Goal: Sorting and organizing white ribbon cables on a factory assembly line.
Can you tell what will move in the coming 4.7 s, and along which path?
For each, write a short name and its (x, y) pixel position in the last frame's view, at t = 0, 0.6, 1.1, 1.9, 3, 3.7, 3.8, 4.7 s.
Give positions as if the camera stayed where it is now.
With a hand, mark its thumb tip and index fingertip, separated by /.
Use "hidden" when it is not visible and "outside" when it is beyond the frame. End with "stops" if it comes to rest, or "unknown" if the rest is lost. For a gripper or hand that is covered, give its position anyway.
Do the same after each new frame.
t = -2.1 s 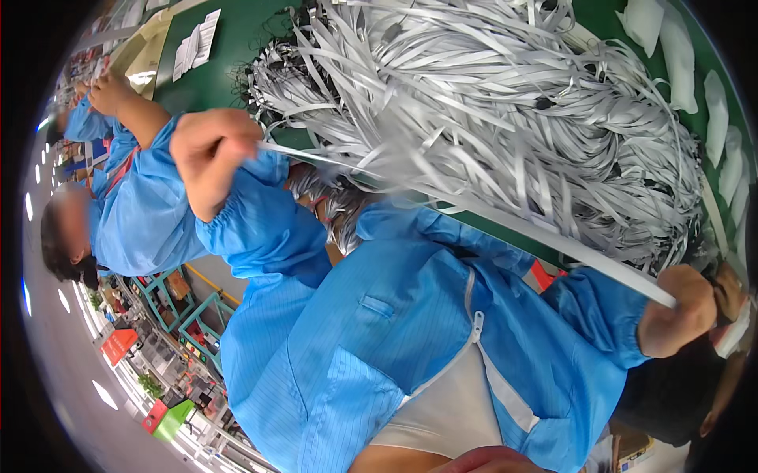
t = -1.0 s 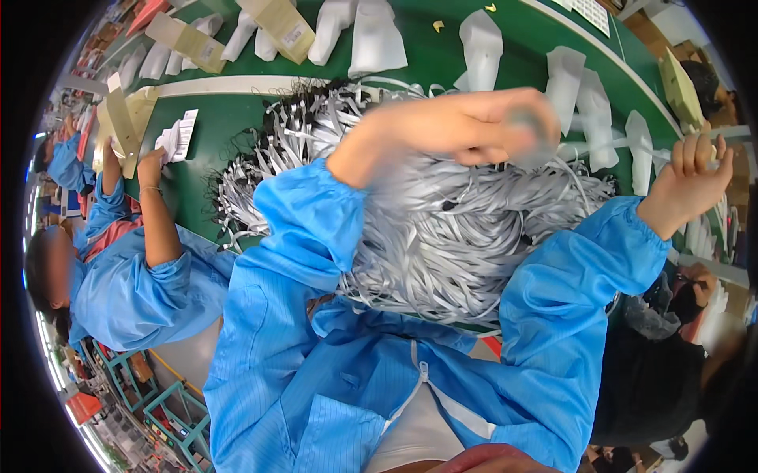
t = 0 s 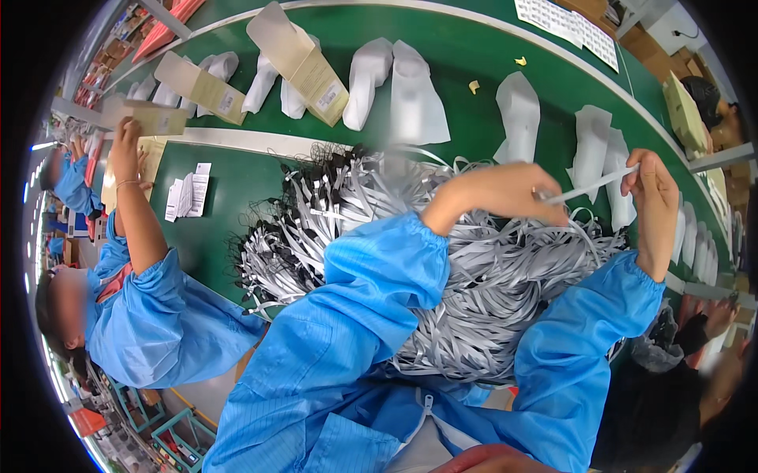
grey ribbon lanyard: (589, 187) (510, 149) (493, 144) (637, 184) hidden hidden hidden hidden
beige cardboard box: (303, 69) (303, 69) (303, 69) hidden (559, 134) (570, 141) (574, 145) (604, 186)
left hand: (558, 184)/(557, 197) (477, 78)/(505, 111) (487, 77)/(510, 103) (440, 44)/outside (571, 154)/(587, 72) (486, 154)/(480, 145) (488, 157)/(482, 150) (432, 24)/(452, 15)
right hand: (650, 154)/(629, 165) (527, 183)/(521, 183) (507, 140)/(504, 136) (669, 176)/(669, 158) (572, 148)/(566, 134) (595, 131)/(605, 116) (599, 128)/(610, 111) (516, 165)/(478, 151)

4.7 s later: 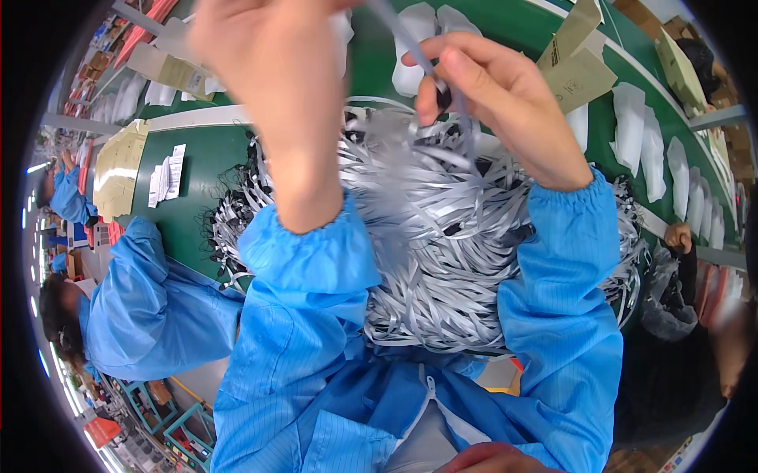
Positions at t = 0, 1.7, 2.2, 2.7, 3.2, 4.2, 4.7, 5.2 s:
grey ribbon lanyard: (432, 73) (641, 183) (590, 57) (539, 62) (588, 114) (581, 65) hidden hidden
beige cardboard box: (184, 45) (184, 45) (184, 45) (184, 45) (295, 81) (540, 79) (500, 51) (559, 100)
left hand: outside (569, 143)/(576, 59) (530, 26)/(555, 30) (475, 1)/outside outside (548, 118)/(540, 34) (532, 91)/(496, 16) (433, 122)/(456, 94)

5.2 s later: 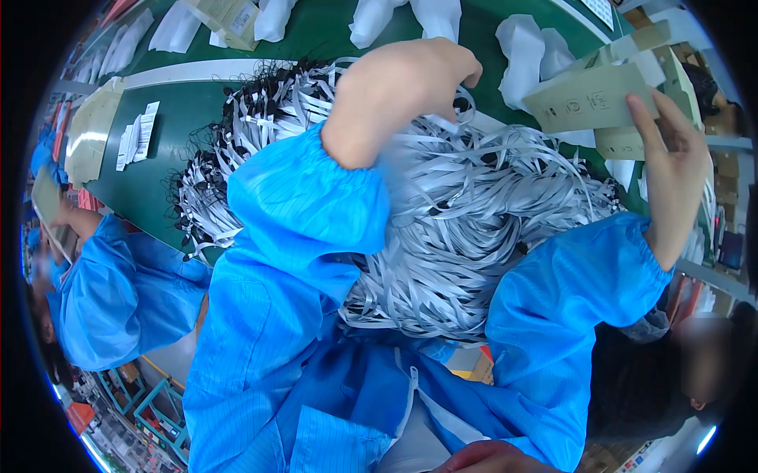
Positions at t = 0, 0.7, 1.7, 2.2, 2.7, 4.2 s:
beige cardboard box: (589, 98) (596, 86) (631, 98) stops
grey ribbon lanyard: hidden (468, 95) (502, 82) (621, 86) (658, 152) (624, 141)
beige cardboard box: (226, 20) (226, 20) (226, 20) (226, 20) (226, 20) outside
left hand: (442, 93)/(471, 68) (449, 81)/(462, 64) (518, 45)/(507, 41) (599, 103)/(589, 118) (602, 115)/(567, 136) outside
right hand: (638, 98)/(646, 84) (636, 103)/(640, 87) (522, 88)/(507, 81) (695, 67)/(653, 18) unknown

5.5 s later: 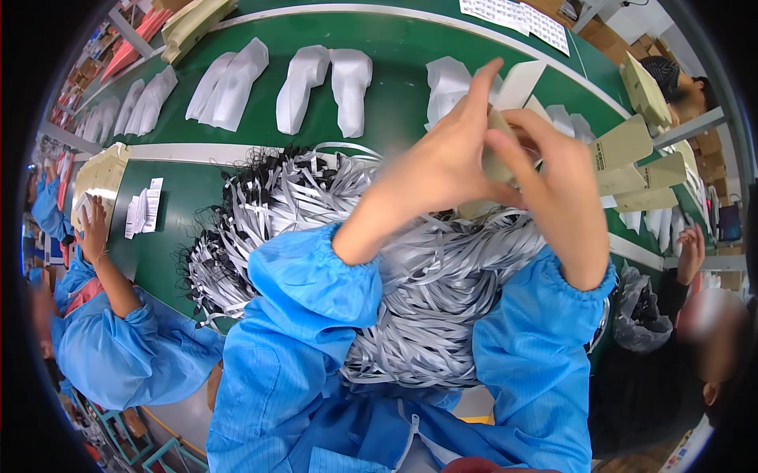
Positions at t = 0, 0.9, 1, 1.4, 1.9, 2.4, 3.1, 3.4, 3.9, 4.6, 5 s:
beige cardboard box: (502, 132) (567, 135) (568, 134) (656, 215) stops
grey ribbon lanyard: hidden hidden hidden (504, 171) (580, 124) (627, 232) (485, 129) (482, 102) (567, 129) (624, 200) (549, 136)
left hand: (511, 169)/(498, 79) (451, 159)/(462, 160) (461, 163)/(469, 164) (485, 176)/(495, 174) (509, 124)/(510, 139) (573, 219)/(560, 239) (509, 78)/(502, 38) (463, 54)/(455, 26) (504, 105)/(501, 84) (478, 381)/(518, 315) outside/(491, 431)
right hand: (509, 130)/(511, 124) (607, 126)/(609, 118) (613, 126)/(615, 115) (509, 140)/(504, 130) (657, 126)/(627, 120) unknown

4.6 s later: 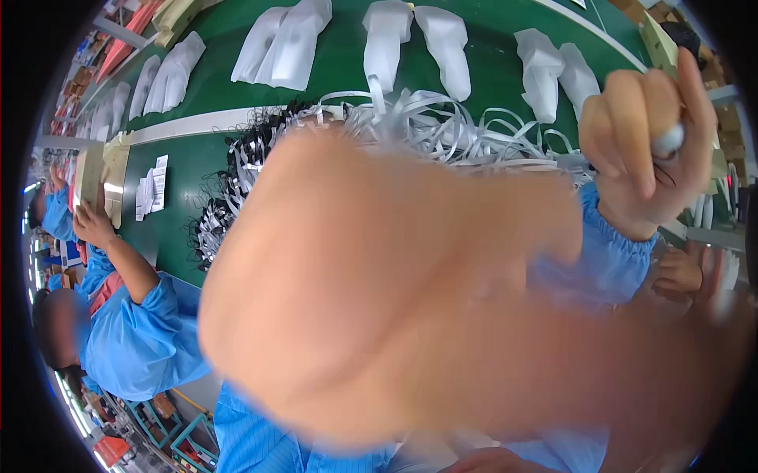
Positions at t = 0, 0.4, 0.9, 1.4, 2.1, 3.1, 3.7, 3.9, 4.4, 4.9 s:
grey ribbon lanyard: (667, 142) (577, 63) (455, 106) (549, 120) hidden hidden hidden hidden hidden (395, 171)
bunch of grey ribbon lanyards: hidden hidden hidden (469, 107) (532, 19) (232, 70) hidden outside (279, 120) (334, 145)
left hand: (502, 358)/(550, 270) outside/(511, 413) (455, 107)/(457, 40) (432, 121)/(395, 138) (349, 10)/(368, 67) unknown
right hand: (695, 74)/(672, 163) (600, 26)/(582, 25) (435, 110)/(442, 98) (492, 138)/(508, 159) (665, 90)/(650, 68) (495, 136)/(509, 155) unknown

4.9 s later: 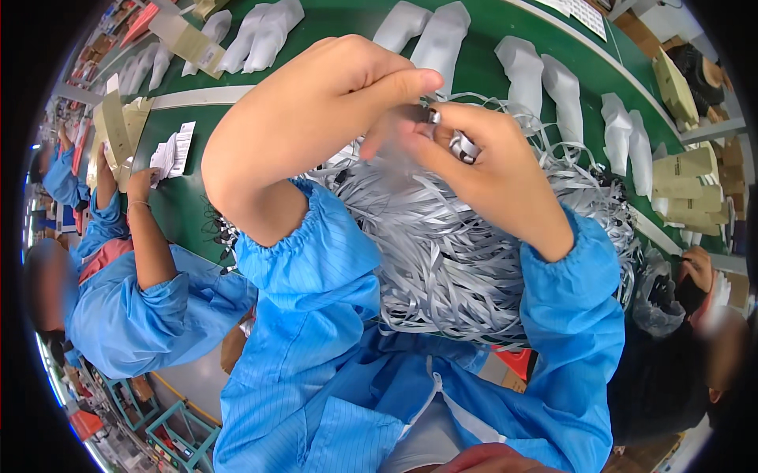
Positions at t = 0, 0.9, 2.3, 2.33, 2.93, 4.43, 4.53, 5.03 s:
grey ribbon lanyard: (463, 147) hidden (604, 123) (605, 123) hidden (564, 93) (626, 102) hidden
bunch of grey ribbon lanyards: (415, 116) (411, 87) hidden hidden hidden hidden hidden hidden
grey ribbon lanyard: hidden hidden hidden hidden (518, 70) (512, 94) (530, 139) (549, 71)
left hand: (430, 86)/(388, 127) (121, 107)/(134, 121) (458, 105)/(461, 97) (458, 101)/(463, 94) (138, 43)/(151, 2) (533, 103)/(514, 95) (564, 111)/(541, 123) (363, 46)/(346, 80)
right hand: (410, 153)/(418, 133) (657, 181)/(648, 173) (569, 108)/(582, 118) (570, 108)/(583, 116) (623, 164)/(617, 180) (530, 82)/(526, 80) (592, 75)/(581, 66) (746, 260)/(738, 252)

